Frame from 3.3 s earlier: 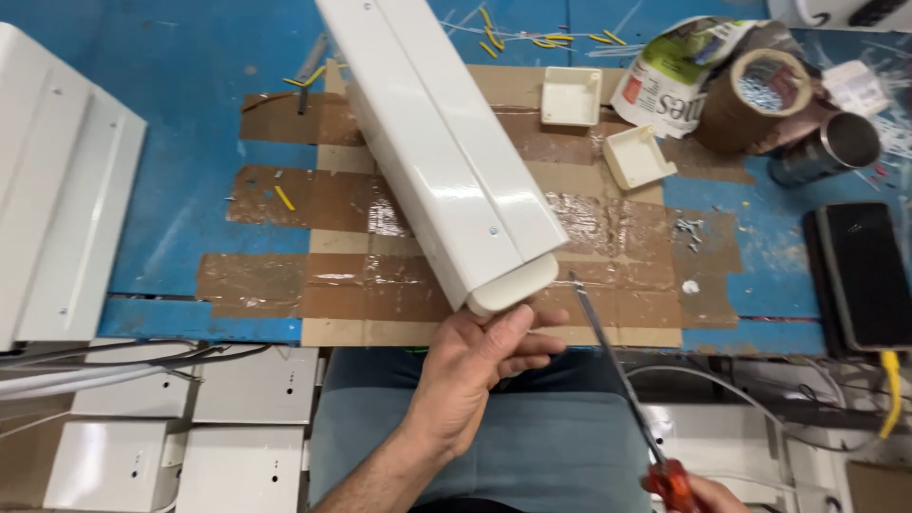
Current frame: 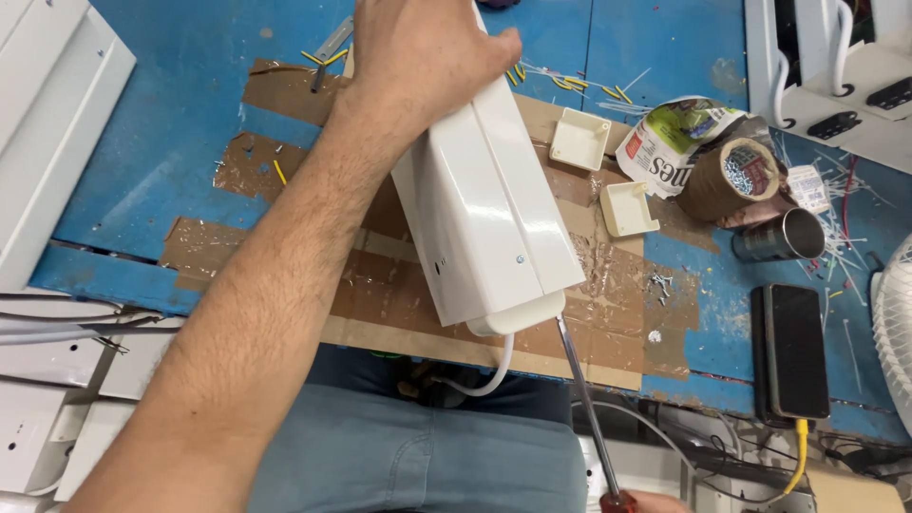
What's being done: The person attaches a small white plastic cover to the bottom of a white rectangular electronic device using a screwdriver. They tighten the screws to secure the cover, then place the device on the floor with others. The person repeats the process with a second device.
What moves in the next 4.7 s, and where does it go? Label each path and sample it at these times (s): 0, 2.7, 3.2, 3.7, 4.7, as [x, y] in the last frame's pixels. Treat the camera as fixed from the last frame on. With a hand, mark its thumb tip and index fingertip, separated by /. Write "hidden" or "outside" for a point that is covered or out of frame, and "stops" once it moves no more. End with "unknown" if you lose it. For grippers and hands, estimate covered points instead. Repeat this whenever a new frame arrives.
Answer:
red-handled screwdriver: [598, 442] [664, 425] [571, 432] stops
small white plastic cover: [519, 315] [545, 289] [545, 293] [544, 297] [541, 299]
right hand: [628, 492]/[609, 494] [699, 486]/[683, 455] outside/[601, 492] [605, 486]/[599, 474] [618, 465]/[607, 477]

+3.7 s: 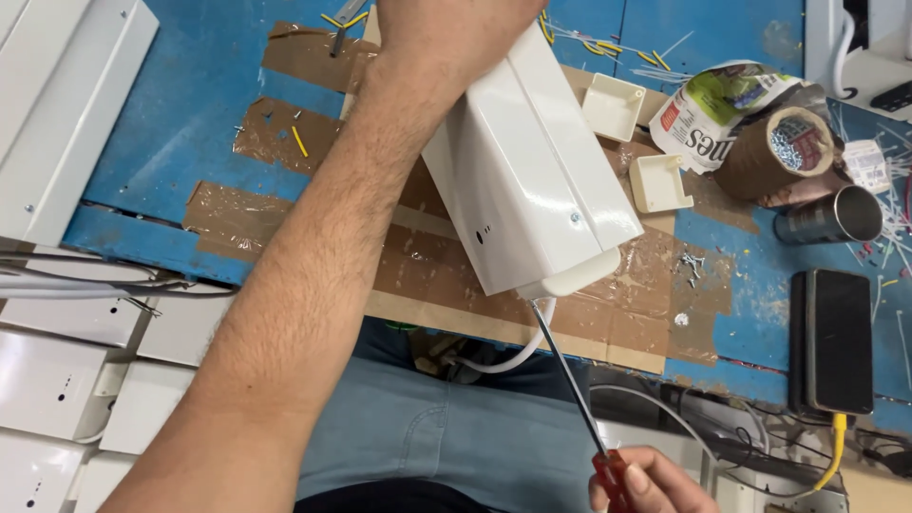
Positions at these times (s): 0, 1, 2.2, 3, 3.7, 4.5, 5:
red-handled screwdriver: [589, 420] [591, 414] [645, 277] [645, 277] [645, 277] [643, 420] [650, 408]
left hand: outside [528, 5]/outside outside stops
right hand: [626, 473]/[619, 461] [641, 453]/[628, 464] [592, 279]/[554, 320] [589, 270]/[564, 318] [594, 290]/[577, 319] [650, 476]/[685, 440] [655, 468]/[683, 432]

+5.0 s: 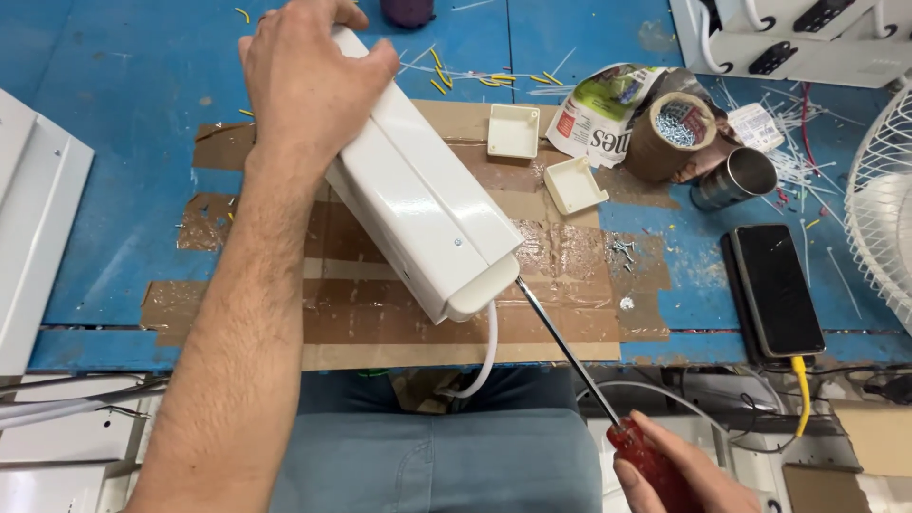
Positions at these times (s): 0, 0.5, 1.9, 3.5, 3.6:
red-handled screwdriver: [601, 399] [630, 397] [624, 396] hidden hidden
right hand: [621, 458]/[639, 415] [663, 446]/[677, 418] [659, 450]/[662, 419] unknown

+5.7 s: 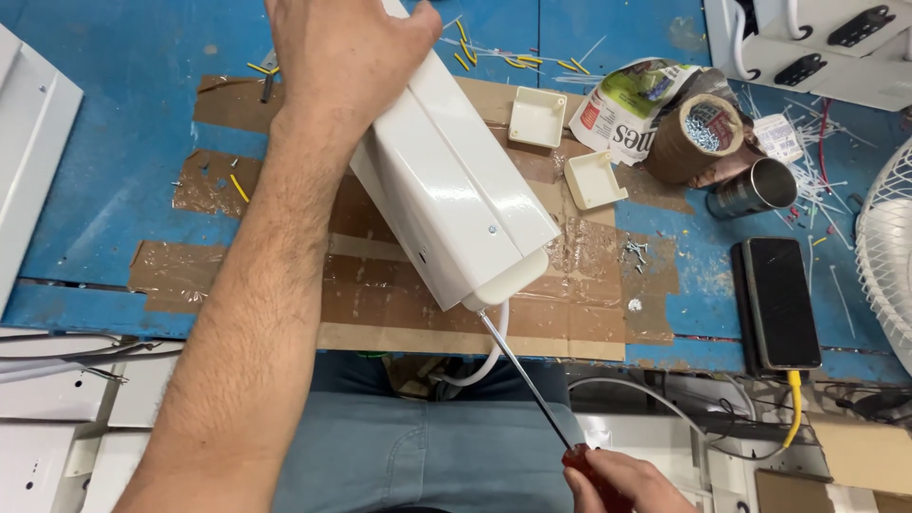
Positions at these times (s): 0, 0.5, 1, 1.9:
red-handled screwdriver: [556, 425] [559, 420] [561, 424] [595, 305]
right hand: [573, 472]/[579, 458] [578, 477]/[597, 451] [593, 463]/[599, 445] [601, 347]/[620, 316]

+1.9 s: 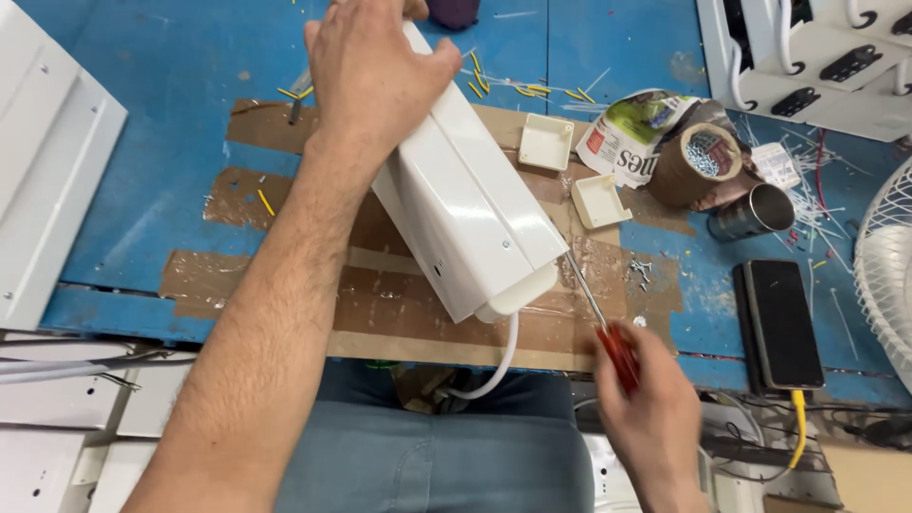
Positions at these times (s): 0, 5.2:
white rectangular electronic device: [460, 185] outside
left hand: [444, 49]/[419, 7] outside

